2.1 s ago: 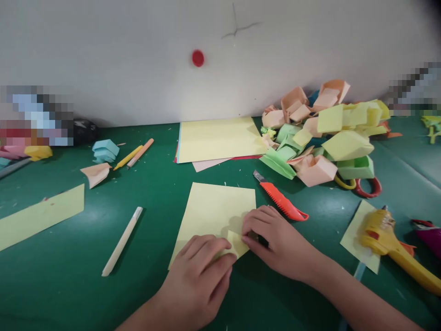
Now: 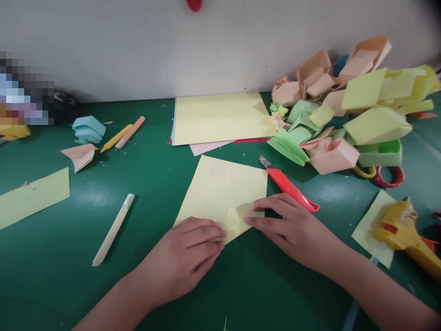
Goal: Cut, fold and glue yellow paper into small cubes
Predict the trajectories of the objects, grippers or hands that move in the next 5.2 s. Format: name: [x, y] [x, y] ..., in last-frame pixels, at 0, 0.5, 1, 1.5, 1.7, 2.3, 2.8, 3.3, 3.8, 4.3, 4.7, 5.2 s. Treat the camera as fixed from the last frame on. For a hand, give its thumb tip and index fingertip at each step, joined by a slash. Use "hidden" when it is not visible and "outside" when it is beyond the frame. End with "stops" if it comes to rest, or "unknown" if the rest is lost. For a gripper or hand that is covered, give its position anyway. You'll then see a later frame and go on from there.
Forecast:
yellow paper sheet with folded corner: [222, 198] [223, 198] [223, 198] [223, 198] [223, 198] [223, 197] [223, 197] [223, 198] [223, 198] [221, 202] [207, 224] [212, 230]
red utility knife: [289, 188] [289, 188] [289, 188] [289, 188] [289, 188] [289, 188] [289, 188] [289, 188] [289, 188] [289, 188] [295, 187] [297, 222]
left hand: [219, 249]/[225, 253] [216, 250]/[223, 254] [217, 250]/[230, 249] [212, 254]/[231, 249] [211, 252]/[231, 249] [212, 252]/[234, 241] [214, 255]/[233, 246] [217, 255]/[233, 248] [216, 254]/[233, 247] [219, 257]/[237, 248] [238, 252]/[256, 240] [235, 233]/[249, 208]
right hand: [262, 224]/[247, 223] [263, 225]/[248, 224] [264, 231]/[250, 227] [264, 232]/[248, 225] [265, 232]/[248, 225] [263, 231]/[247, 224] [263, 231]/[246, 223] [258, 242]/[236, 232] [280, 228]/[263, 225] [284, 217]/[268, 205] [297, 196]/[289, 171] [299, 228]/[278, 210]

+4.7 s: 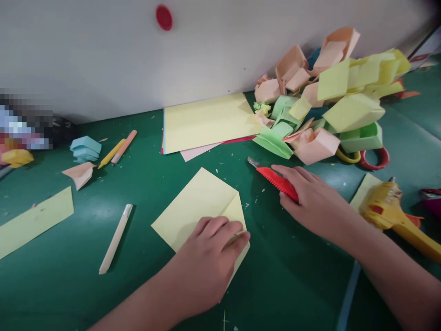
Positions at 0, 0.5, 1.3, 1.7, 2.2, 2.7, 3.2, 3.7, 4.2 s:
yellow paper sheet with folded corner: [201, 225] [206, 230] [216, 236] stops
red utility knife: [279, 182] [276, 214] [255, 211] [251, 210] [252, 211] [250, 212] [251, 212] [254, 211] [258, 211]
left hand: [230, 249]/[248, 235] [228, 231]/[240, 206] [205, 210]/[229, 201] [213, 216]/[232, 206] [214, 216]/[234, 209] [214, 219]/[233, 209] [215, 225]/[233, 210] stops
right hand: [284, 190]/[275, 166] [284, 220]/[263, 205] [270, 215]/[247, 206] [269, 215]/[245, 206] [269, 216]/[246, 208] [271, 216]/[246, 209] [271, 217]/[247, 208] [273, 216]/[249, 207] [276, 216]/[251, 207]

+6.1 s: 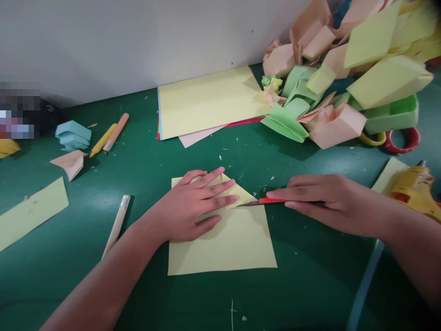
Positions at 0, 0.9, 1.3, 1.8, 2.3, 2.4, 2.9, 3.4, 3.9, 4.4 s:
red utility knife: [280, 200] [284, 200] [286, 199] [290, 197] [292, 197] [293, 197] [295, 196] [298, 195] [301, 195] [303, 194]
right hand: [292, 206]/[267, 196] [297, 205]/[270, 194] [299, 203]/[272, 193] [303, 203]/[275, 193] [304, 202]/[276, 192] [305, 202]/[277, 192] [307, 201]/[279, 191] [310, 202]/[281, 190] [312, 202]/[283, 189] [314, 200]/[285, 189]

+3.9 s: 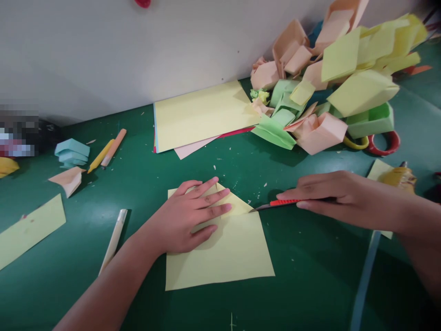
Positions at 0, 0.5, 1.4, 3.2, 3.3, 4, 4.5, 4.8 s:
red utility knife: [293, 201] [295, 200] [299, 199] hidden [306, 181] [302, 177] [290, 182] [290, 182]
left hand: [213, 224]/[232, 207] [213, 224]/[232, 207] [213, 223]/[232, 207] [215, 224]/[231, 206] [215, 222]/[231, 205] [228, 219]/[228, 203] stops

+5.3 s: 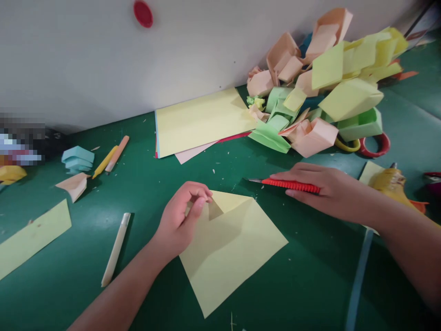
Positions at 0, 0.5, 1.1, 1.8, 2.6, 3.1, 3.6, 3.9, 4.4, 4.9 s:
yellow paper sheet with folded corner: [223, 244] [223, 244] [238, 246] [263, 235] [261, 237] [261, 231] [262, 233] stops
red utility knife: [286, 184] [286, 184] [287, 183] [280, 187] [275, 197] [272, 189] [283, 189] [283, 189] [283, 189] [273, 188]
left hand: [203, 197]/[207, 203] [183, 190]/[191, 182] [223, 219]/[231, 203] [221, 219]/[229, 214] [207, 217]/[231, 211] [216, 224]/[224, 220] [197, 226]/[223, 222] [194, 233]/[221, 223] [193, 236]/[221, 230] [215, 218]/[225, 221]
right hand: [290, 192]/[270, 176] [291, 192]/[271, 176] [290, 190]/[271, 174] [287, 193]/[265, 183] [285, 199]/[264, 189] [282, 194]/[264, 181] [234, 229]/[223, 214] [239, 212]/[227, 205] [243, 191]/[235, 186] [274, 195]/[258, 174]

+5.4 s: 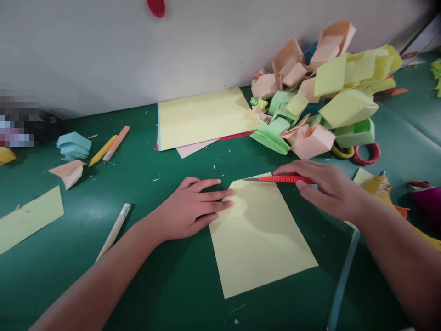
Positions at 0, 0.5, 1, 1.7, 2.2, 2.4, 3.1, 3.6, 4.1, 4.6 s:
red utility knife: [281, 179] [246, 220] [246, 219] [246, 219] [248, 218] [248, 217] [246, 219] [246, 218] [248, 216] [251, 215]
right hand: [295, 185]/[275, 177] [256, 225]/[239, 217] [255, 221]/[241, 215] [256, 222]/[244, 216] [257, 221]/[244, 213] [258, 220]/[245, 214] [254, 221]/[241, 214] [255, 220]/[240, 213] [257, 219]/[242, 211] [260, 217]/[245, 209]

